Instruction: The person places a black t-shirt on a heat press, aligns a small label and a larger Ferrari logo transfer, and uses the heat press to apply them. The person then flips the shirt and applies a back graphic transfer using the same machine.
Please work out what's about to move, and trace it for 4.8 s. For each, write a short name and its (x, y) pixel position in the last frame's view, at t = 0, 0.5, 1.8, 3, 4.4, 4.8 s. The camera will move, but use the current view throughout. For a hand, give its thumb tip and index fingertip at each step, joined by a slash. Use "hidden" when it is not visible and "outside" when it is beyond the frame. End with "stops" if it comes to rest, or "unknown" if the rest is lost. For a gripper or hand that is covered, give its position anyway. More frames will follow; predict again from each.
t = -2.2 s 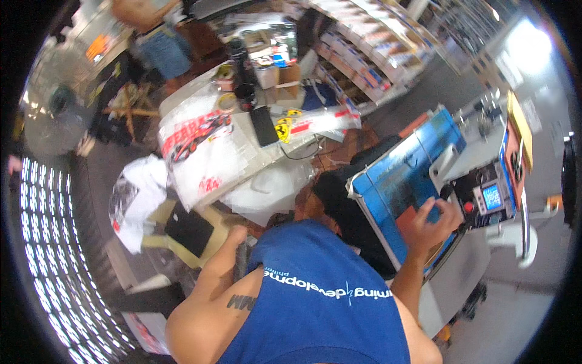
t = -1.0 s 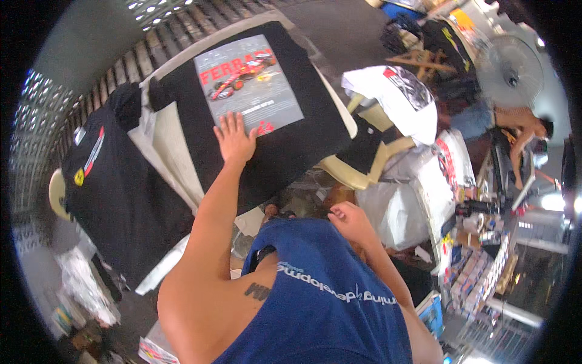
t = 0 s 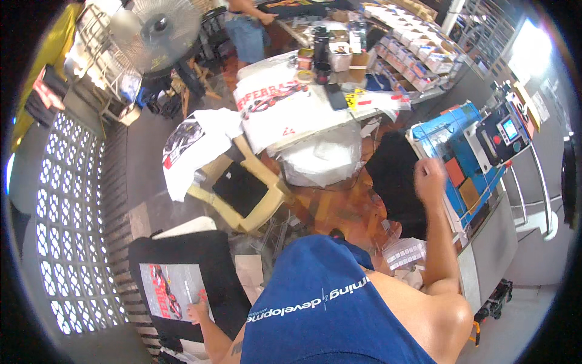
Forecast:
blue and white heat press head: (473, 157) (485, 143) (495, 137) stops
left hand: (200, 297)/(190, 304) (302, 228)/(299, 226) (346, 186)/(342, 186) (347, 181)/(340, 181) stops
right hand: (421, 167)/(422, 167) (479, 138)/(485, 137) (468, 134)/(474, 145) stops

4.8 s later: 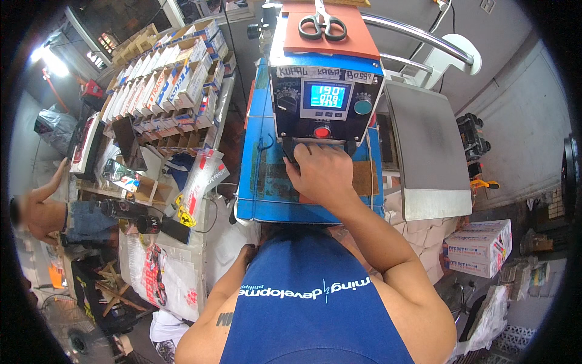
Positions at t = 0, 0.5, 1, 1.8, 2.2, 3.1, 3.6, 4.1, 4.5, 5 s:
blue and white heat press head: (316, 127) (316, 120) (397, 126) (447, 144) (451, 141) (440, 115) stops
plain black t-shirt: (307, 230) (307, 230) (307, 230) (337, 185) (320, 172) (291, 178) (294, 179) (291, 183) (290, 209) (290, 204)
small orange rubber pad: hidden hidden hidden (398, 144) (456, 175) stops
left hand: (261, 247)/(256, 252) (254, 241)/(250, 249) (271, 133)/(271, 130) (380, 125)/(382, 124) (328, 124)/(331, 123) (205, 154)/(207, 149) (192, 154)/(191, 148) (194, 157)/(194, 151) (178, 184)/(180, 175) (170, 185)/(167, 179)
right hand: (288, 160)/(303, 157) (312, 159)/(332, 168) (415, 159)/(432, 167) (465, 162)/(470, 163) (468, 164)/(472, 166) (400, 159)/(403, 157) (415, 168)/(412, 160) (409, 183)/(416, 180) (414, 223)/(421, 213) (437, 206)/(436, 195)

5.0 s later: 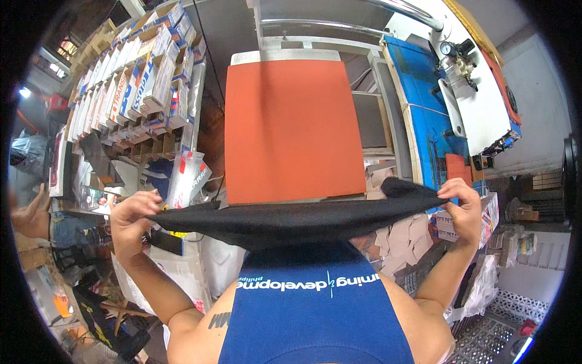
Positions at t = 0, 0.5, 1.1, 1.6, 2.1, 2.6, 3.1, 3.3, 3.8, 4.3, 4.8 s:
plain black t-shirt: (296, 223) (294, 130) (292, 139) (292, 137) (289, 138) (285, 154) (298, 156) (293, 143) (292, 136) (292, 134) (292, 140)
left hand: (156, 221)/(150, 214) (187, 57)/(184, 56) (222, 63)/(214, 58) (217, 194)/(224, 195) (208, 205)/(212, 201) (209, 203)/(212, 198) (204, 205)/(206, 198) (231, 200)/(238, 203) (189, 100)/(193, 104) (199, 98)/(200, 99) (219, 98)/(227, 110)
right hand: (442, 208)/(443, 199) (397, 49)/(396, 48) (351, 54)/(356, 50) (369, 175)/(361, 175) (384, 184)/(376, 180) (385, 186)/(382, 182) (384, 189)/(380, 187) (361, 191)/(352, 192) (371, 87)/(355, 89) (373, 93)/(368, 94) (369, 100)/(368, 110)

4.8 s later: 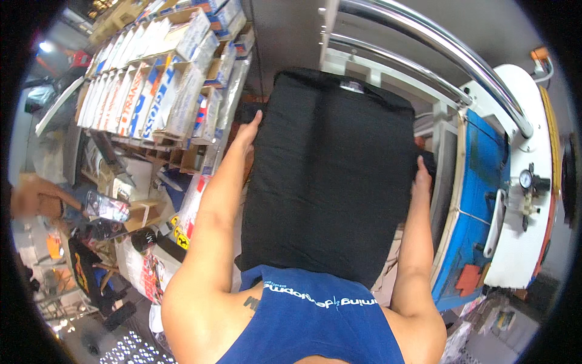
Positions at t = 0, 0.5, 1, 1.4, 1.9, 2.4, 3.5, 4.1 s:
Scuderia Ferrari logo transfer strip: (191, 209) (191, 209) (191, 209) (198, 192) (168, 193) (312, 235) (345, 132) (346, 131)
left hand: (258, 111)/(265, 122) (249, 217)/(257, 218) (214, 228)/(214, 226) (201, 189)/(190, 182) (162, 182)/(164, 177) (295, 235)/(292, 218) (298, 151)/(296, 133) (299, 150)/(296, 130)
right hand: (420, 159)/(414, 165) (376, 242)/(368, 239) (410, 231)/(412, 230) (357, 243)/(361, 237) (368, 255)/(371, 251) (359, 231)/(359, 230) (375, 171)/(390, 158) (377, 168)/(393, 156)

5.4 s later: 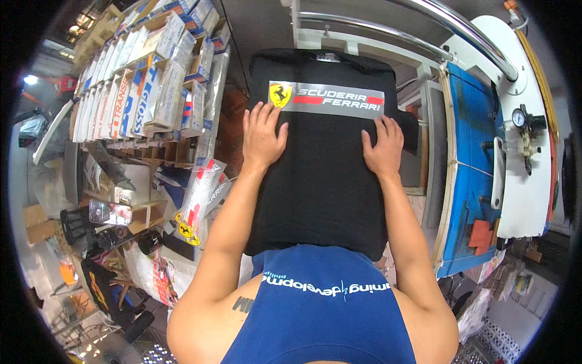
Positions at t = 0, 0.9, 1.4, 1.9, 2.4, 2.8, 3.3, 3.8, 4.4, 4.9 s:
left hand: (284, 125)/(277, 108) (282, 126)/(277, 107) (281, 130)/(277, 108) (260, 105)/(256, 104) (206, 110)/(218, 100) (198, 113)/(205, 108) (192, 110)/(202, 103) (198, 107)/(210, 98) (272, 122)/(270, 110) (278, 123)/(276, 111)
right hand: (365, 133)/(378, 119) (366, 134)/(378, 120) (365, 139)/(378, 124) (394, 121)/(398, 127) (427, 133)/(415, 125) (427, 127)/(421, 121) (430, 125)/(428, 118) (433, 125)/(428, 118) (374, 132)/(385, 120) (366, 133)/(378, 120)

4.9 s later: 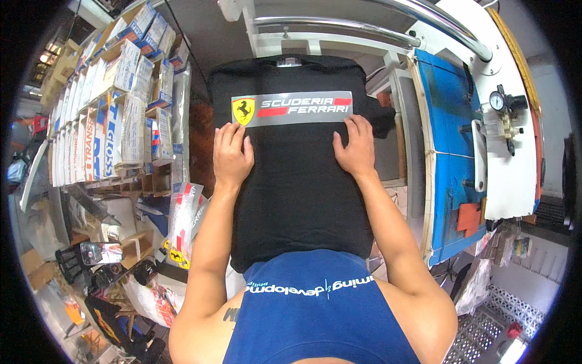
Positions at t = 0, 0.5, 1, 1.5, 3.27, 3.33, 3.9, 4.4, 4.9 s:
blue and white heat press head: (476, 157) (476, 157) (476, 157) (473, 155) (302, 197) (304, 197) (304, 197) hidden hidden
left hand: (246, 139)/(242, 127) (246, 139)/(242, 128) (245, 137)/(242, 122) (200, 195)/(199, 194) (251, 279)/(252, 281) (249, 274)/(252, 277) (289, 305)/(290, 304) (336, 358)/(335, 362) (341, 358)/(341, 362)

